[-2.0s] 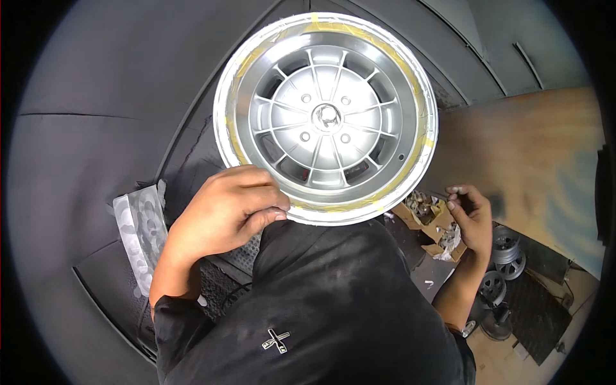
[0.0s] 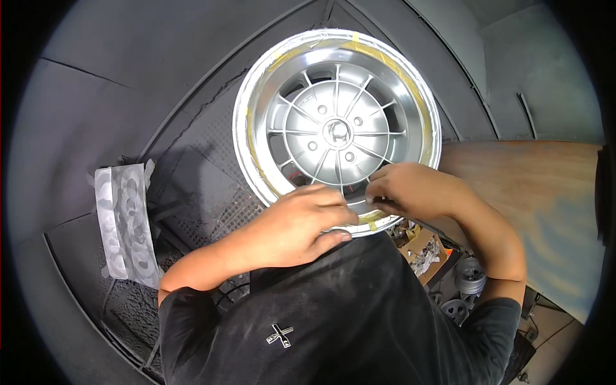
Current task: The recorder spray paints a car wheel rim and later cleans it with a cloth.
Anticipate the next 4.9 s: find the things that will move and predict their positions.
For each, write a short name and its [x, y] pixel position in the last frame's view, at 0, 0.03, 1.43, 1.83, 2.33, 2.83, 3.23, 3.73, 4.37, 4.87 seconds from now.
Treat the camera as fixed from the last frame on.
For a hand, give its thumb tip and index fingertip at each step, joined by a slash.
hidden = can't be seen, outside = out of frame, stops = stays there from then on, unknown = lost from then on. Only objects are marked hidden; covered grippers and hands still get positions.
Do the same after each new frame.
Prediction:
silver ten-spoke wheel rim: [337, 133] [337, 132] [337, 133] [337, 133] [337, 133] [337, 133] [337, 133] [337, 133] [338, 152] [339, 154]
yellow masking tape strip: [339, 42] [339, 42] [339, 42] [339, 42] [339, 42] [338, 41] [338, 39] [338, 39] [350, 43] [352, 39]
left hand: [343, 238]/[355, 222] [346, 240]/[357, 223] [347, 239]/[358, 200] [344, 239]/[358, 212] [349, 242]/[355, 223] [339, 245]/[340, 243] [316, 244]/[307, 235] [264, 225]/[262, 218] [302, 282]/[308, 270] [301, 265]/[311, 256]
right hand: [385, 210]/[387, 202] [385, 209]/[387, 202] [377, 216]/[380, 206] [380, 222]/[385, 210] [377, 228]/[383, 222] [381, 219]/[386, 216] [387, 222]/[391, 220] [473, 179]/[458, 191] [560, 137]/[540, 130] [532, 116]/[514, 117]

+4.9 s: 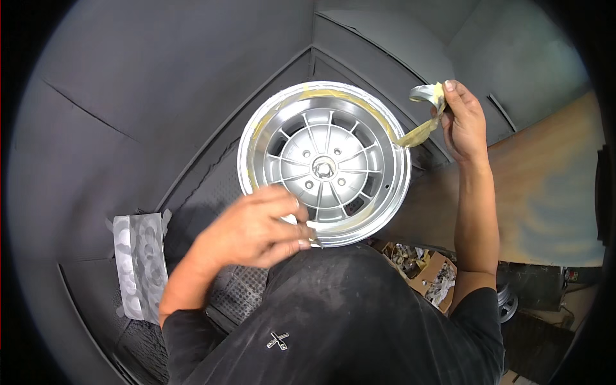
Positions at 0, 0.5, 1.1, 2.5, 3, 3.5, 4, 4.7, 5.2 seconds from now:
yellow masking tape strip: [324, 91] [332, 95] [354, 77] [109, 260] [196, 261] [246, 236] [262, 303] [175, 229] [237, 218]
left hand: [305, 243]/[311, 231] [421, 135]/[412, 124] [371, 5]/[370, 19] unknown
right hand: [449, 80]/[438, 89] [425, 105]/[426, 99] [377, 163]/[413, 135] [389, 166]/[397, 145] [395, 162]/[399, 141] stops

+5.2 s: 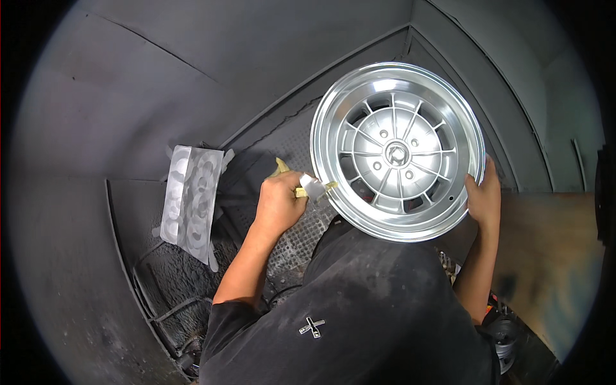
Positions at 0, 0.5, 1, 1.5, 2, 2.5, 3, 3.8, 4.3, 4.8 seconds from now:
yellow masking tape strip: [296, 183] [299, 180] [249, 93] [257, 40] [343, 187] [398, 306] [396, 308] [465, 294] hidden hidden
left hand: [311, 184]/[311, 179] [316, 177]/[311, 175] [260, 82]/[254, 88] [249, 26]/[252, 30] [330, 205]/[337, 198] [395, 306]/[410, 303] [382, 322]/[393, 326] [284, 316]/[288, 306] [343, 86]/[346, 80] [345, 65]/[357, 61]
right hand: [471, 175]/[480, 153] [471, 176]/[480, 154] [471, 175]/[480, 153] [493, 179]/[507, 173] [435, 271]/[444, 270] [395, 310]/[412, 302] [375, 328]/[389, 314] [464, 300]/[475, 297] [429, 289]/[433, 289] [368, 328]/[370, 328]

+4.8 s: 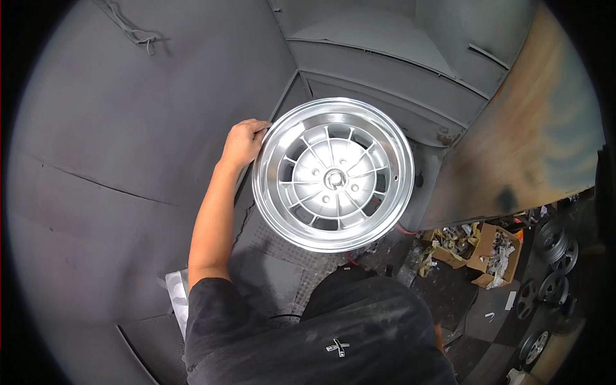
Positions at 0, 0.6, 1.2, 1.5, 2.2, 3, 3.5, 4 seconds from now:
silver ten-spoke wheel rim: [334, 177] [340, 176] [353, 173] [335, 179] stops
left hand: [261, 132]/[269, 123] [276, 115]/[277, 113] [273, 146]/[280, 147] [295, 246]/[297, 244] [404, 245]/[398, 244] [514, 331]/[512, 326] unknown
right hand: [425, 329]/[428, 328] [432, 289]/[433, 288] [428, 311]/[428, 311] [418, 310]/[419, 313] [436, 339]/[434, 339] [432, 356]/[426, 357] [450, 370]/[446, 368] [449, 380]/[442, 380]

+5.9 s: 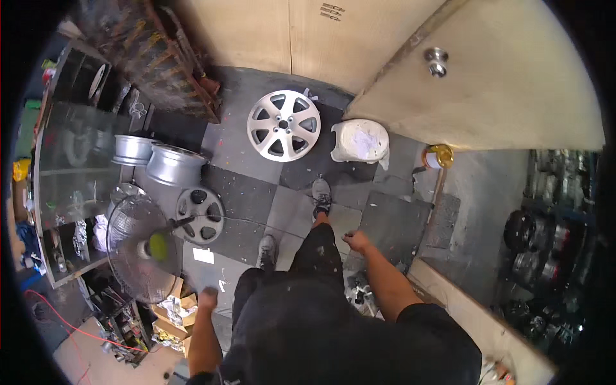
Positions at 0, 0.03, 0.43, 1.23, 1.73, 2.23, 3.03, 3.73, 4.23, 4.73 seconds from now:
white cloth: [365, 141] [365, 141] [365, 141] [298, 182] [229, 303] outside outside outside outside outside
left hand: [218, 291]/[218, 292] [220, 297]/[220, 297] [280, 266]/[278, 258] [296, 242]/[287, 236] [217, 304]/[217, 292] [220, 380]/[217, 373] outside outside outside outside
right hand: [345, 235]/[350, 234] [345, 228]/[350, 228] [360, 164]/[367, 159] [309, 208]/[306, 206] [260, 263]/[263, 263] [233, 379]/[219, 369] outside outside outside outside

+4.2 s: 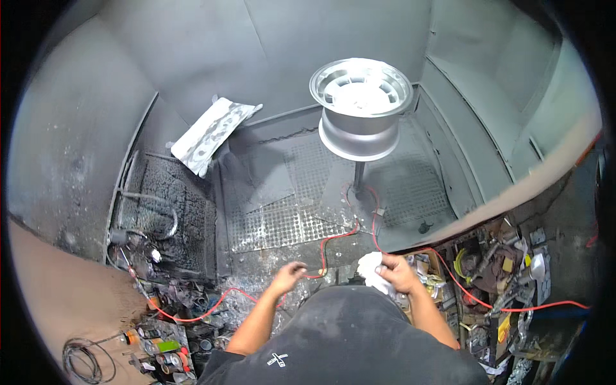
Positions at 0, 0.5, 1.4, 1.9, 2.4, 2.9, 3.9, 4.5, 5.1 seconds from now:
white cloth: [374, 271] [387, 100] [331, 89] [308, 87] [309, 91] [311, 96] [355, 67] [367, 69] [400, 78]
left hand: [306, 270]/[306, 266] [322, 170]/[323, 171] [321, 117]/[335, 123] [322, 119]/[333, 128] [320, 119]/[332, 128] [320, 125]/[332, 131] [321, 123]/[331, 131] [321, 124]/[331, 131] [318, 127]/[331, 132]
right hand: [377, 270]/[370, 261] [354, 111]/[352, 110] [319, 91]/[319, 90] [318, 91]/[316, 89] [319, 92]/[317, 91] [322, 98]/[322, 97] [345, 62]/[346, 62] [357, 66]/[362, 62] [392, 69]/[401, 69]

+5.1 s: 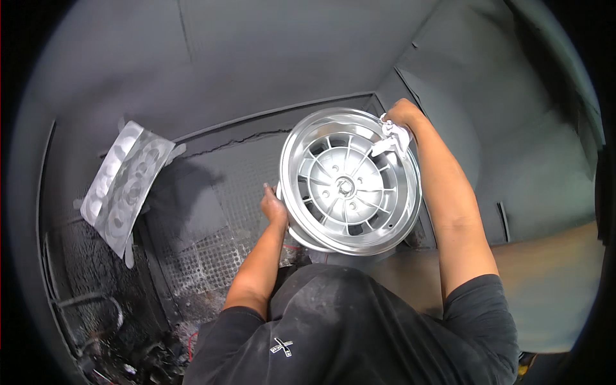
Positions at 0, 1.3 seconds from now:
white cloth: [393, 138] [366, 262]
left hand: [265, 185]/[280, 187] [265, 211]/[276, 223]
right hand: [384, 120]/[392, 118] [362, 256]/[367, 247]

